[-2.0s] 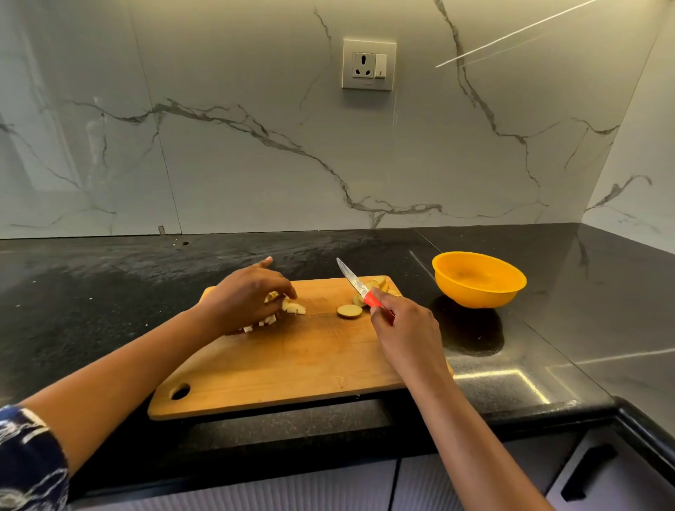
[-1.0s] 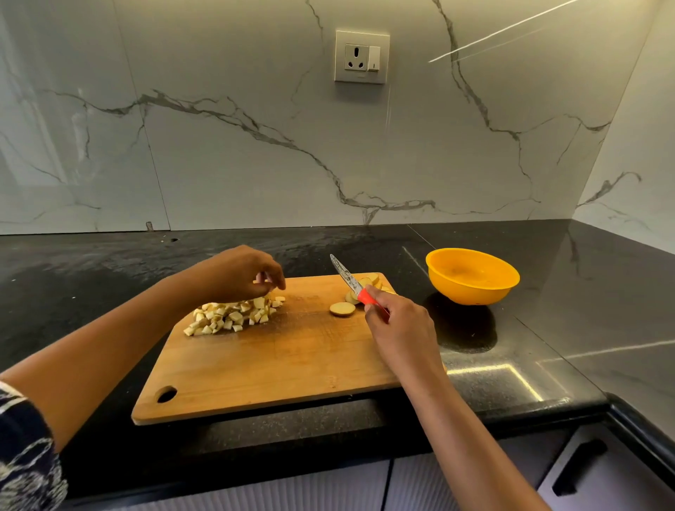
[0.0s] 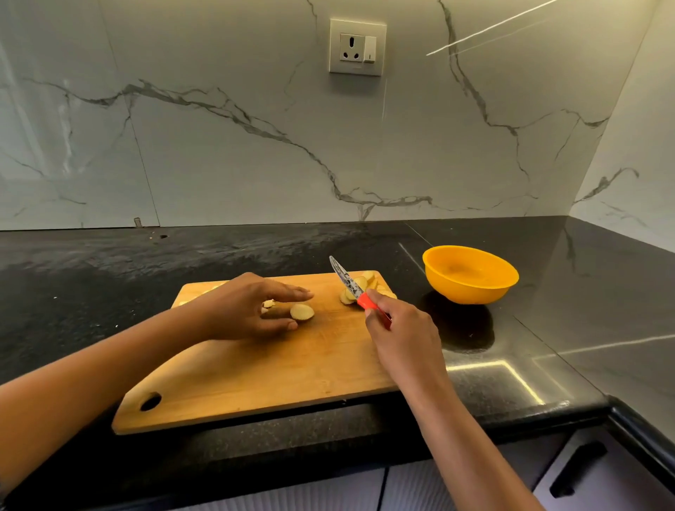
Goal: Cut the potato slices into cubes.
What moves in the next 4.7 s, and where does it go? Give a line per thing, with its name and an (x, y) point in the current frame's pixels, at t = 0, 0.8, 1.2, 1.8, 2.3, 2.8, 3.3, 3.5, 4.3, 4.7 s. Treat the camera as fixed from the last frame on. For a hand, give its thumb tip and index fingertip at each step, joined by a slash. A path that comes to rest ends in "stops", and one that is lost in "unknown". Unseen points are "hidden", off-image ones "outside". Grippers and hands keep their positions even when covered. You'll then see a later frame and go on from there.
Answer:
red-handled knife: (360, 296) (330, 328) (331, 326) (341, 345) (333, 323) (322, 327) (313, 323) (327, 342) (355, 270) (354, 273)
left hand: (299, 322)/(316, 292) (283, 347)/(304, 313) (282, 347)/(303, 313) (283, 344)/(304, 312) (282, 342)/(300, 311) (280, 342)/(302, 313) (281, 343)/(302, 314) (281, 342)/(302, 314) (287, 308)/(320, 296) (308, 314)/(317, 305)
right hand: (366, 303)/(369, 275) (332, 328)/(322, 291) (332, 323)/(322, 286) (344, 371)/(329, 339) (335, 322)/(321, 282) (322, 325)/(312, 286) (312, 326)/(304, 288) (327, 344)/(314, 301) (358, 277)/(358, 250) (356, 278)/(359, 249)

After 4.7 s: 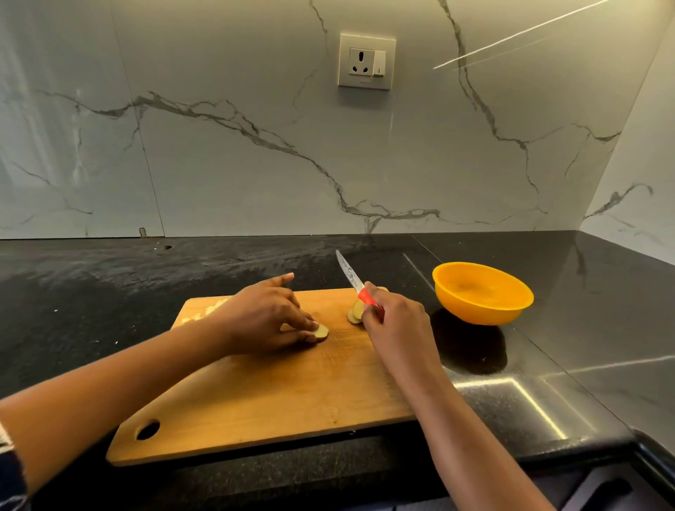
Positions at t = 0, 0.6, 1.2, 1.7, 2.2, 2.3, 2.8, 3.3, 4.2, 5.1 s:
red-handled knife: (362, 291) (368, 338) (360, 346) (351, 352) (342, 357) (349, 371) (335, 355) (329, 353) (319, 361) (356, 293)
round potato slice: (319, 332) (317, 330) (318, 330) (318, 330) (320, 331) (319, 331) (317, 330) (318, 331) (315, 331) (277, 311)
left hand: (314, 333)/(323, 323) (304, 337)/(315, 310) (302, 347)/(319, 322) (297, 355)/(322, 327) (299, 351)/(323, 330) (299, 351)/(322, 330) (295, 353)/(319, 330) (296, 353)/(320, 331) (291, 357)/(314, 333) (286, 315)/(300, 312)
right hand: (364, 297)/(368, 266) (364, 340)/(361, 301) (355, 346)/(350, 306) (347, 350)/(343, 307) (344, 367)/(337, 318) (350, 378)/(341, 326) (333, 349)/(328, 307) (332, 363)/(324, 315) (321, 375)/(312, 324) (359, 299)/(362, 271)

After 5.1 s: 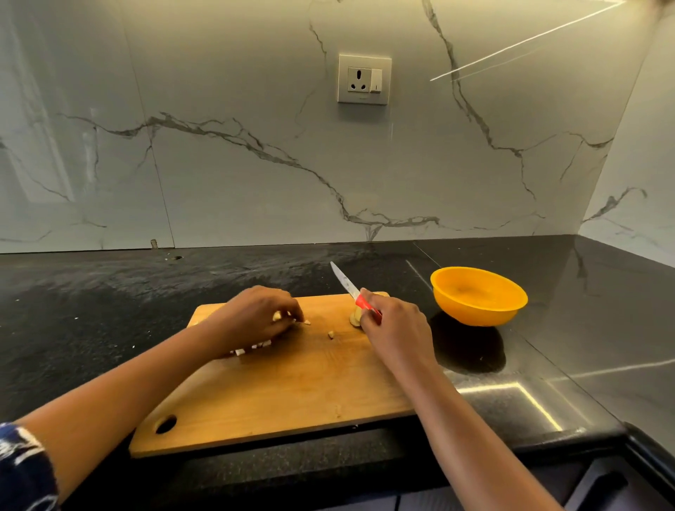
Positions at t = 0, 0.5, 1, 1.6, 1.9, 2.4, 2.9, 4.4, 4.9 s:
red-handled knife: (358, 297) (363, 298) (363, 300) (366, 297) (366, 298) (389, 282) (389, 279) (354, 355) (356, 357)
large potato slice: (360, 314) (360, 314) (360, 314) (360, 314) (360, 314) (360, 314) (365, 307) (316, 339) (315, 338)
left hand: (292, 319)/(305, 317) (332, 335)/(341, 325) (271, 299)/(275, 297) (276, 306)/(293, 298) (280, 336)/(291, 325) (315, 304)/(318, 281) (375, 318)/(376, 290) (287, 369)/(313, 339) (290, 361)/(317, 337)
right hand: (360, 303)/(363, 276) (366, 302)/(370, 277) (364, 303)/(369, 277) (367, 302)/(373, 276) (368, 303)/(374, 278) (392, 290)/(400, 267) (391, 288)/(399, 264) (357, 365)/(345, 328) (358, 367)/(343, 331)

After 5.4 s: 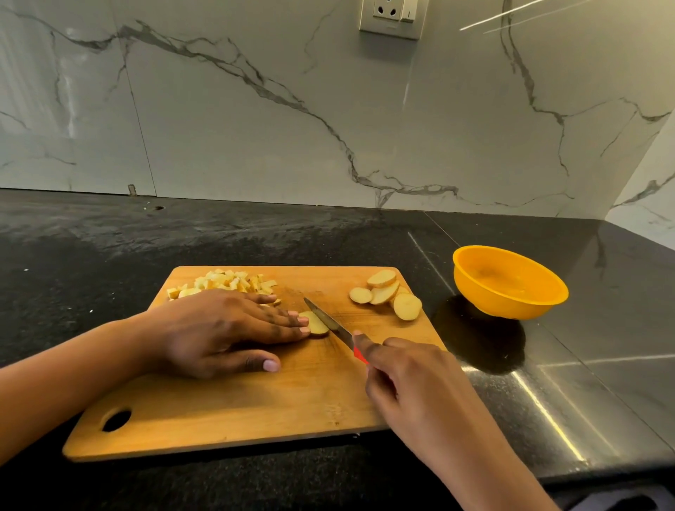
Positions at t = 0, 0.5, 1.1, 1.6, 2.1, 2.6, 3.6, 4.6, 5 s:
red-handled knife: (354, 346) (385, 388) (359, 358) (354, 355) (349, 355) (335, 343) (340, 361) (371, 277) (395, 272)
left hand: (280, 349)/(312, 325) (280, 354)/(311, 325) (277, 350)/(310, 322) (277, 349)/(309, 323) (279, 348)/(309, 323) (279, 353)/(309, 326) (280, 349)/(301, 326) (293, 329)/(330, 292) (302, 329)/(337, 319)
right hand: (353, 348)/(336, 294) (402, 424)/(371, 393) (362, 368)/(343, 316) (357, 360)/(343, 309) (350, 364)/(335, 318) (333, 346)/(321, 290) (339, 360)/(324, 303) (374, 292)/(377, 254) (397, 284)/(406, 253)

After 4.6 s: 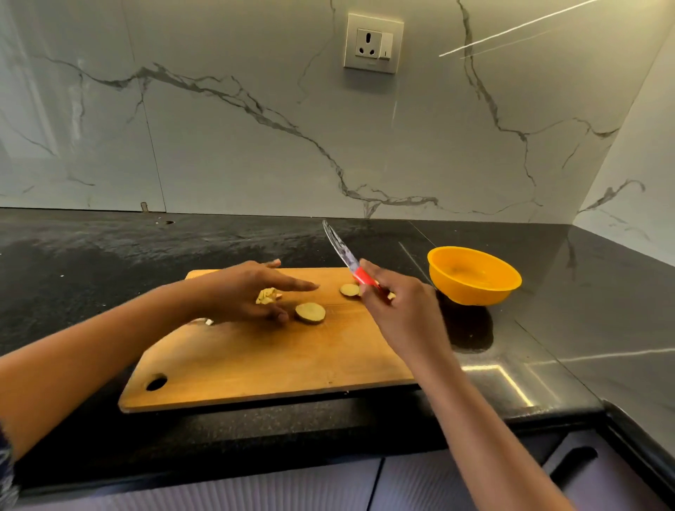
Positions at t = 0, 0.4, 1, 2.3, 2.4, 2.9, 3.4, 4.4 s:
red-handled knife: (355, 270) (375, 266) (374, 336) (344, 320) (349, 319) (345, 325) (326, 320) (321, 324)
left hand: (293, 316)/(323, 284) (301, 316)/(329, 308) (327, 320)/(326, 288) (303, 307)/(306, 288) (304, 308)/(307, 290) (278, 341)/(303, 300) (279, 344)/(306, 302) (275, 339)/(305, 307)
right hand: (358, 281)/(360, 251) (377, 276)/(384, 251) (369, 335)/(366, 299) (339, 322)/(334, 287) (345, 319)/(339, 284) (342, 329)/(337, 290) (320, 330)/(318, 285) (317, 325)/(312, 280)

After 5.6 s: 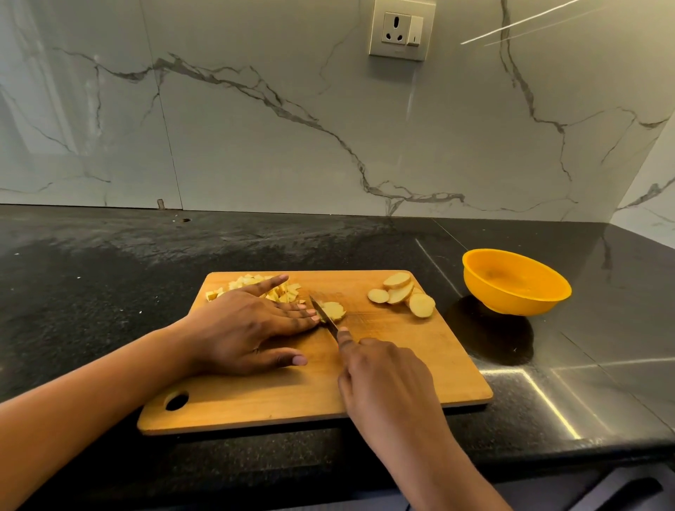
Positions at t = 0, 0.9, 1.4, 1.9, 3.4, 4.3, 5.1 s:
red-handled knife: (336, 336) (366, 327) (390, 274) (391, 280) (416, 277) (411, 276) (410, 281)
large potato slice: (331, 312) (332, 321) (329, 311) (291, 285) hidden hidden hidden
small potato slice: (378, 296) (378, 296) (378, 296) (378, 296) (379, 295) (357, 303) (345, 319)
left hand: (303, 352)/(325, 317) (326, 336)/(348, 300) (350, 322)/(363, 293) (289, 280)/(301, 273) (391, 303)/(382, 286) (360, 308)/(357, 302) (348, 318)/(352, 306)
right hand: (334, 344)/(329, 295) (381, 399)/(361, 341) (397, 286)/(397, 249) (398, 291)/(400, 258) (421, 290)/(428, 260) (418, 289)/(424, 256) (415, 292)/(421, 264)

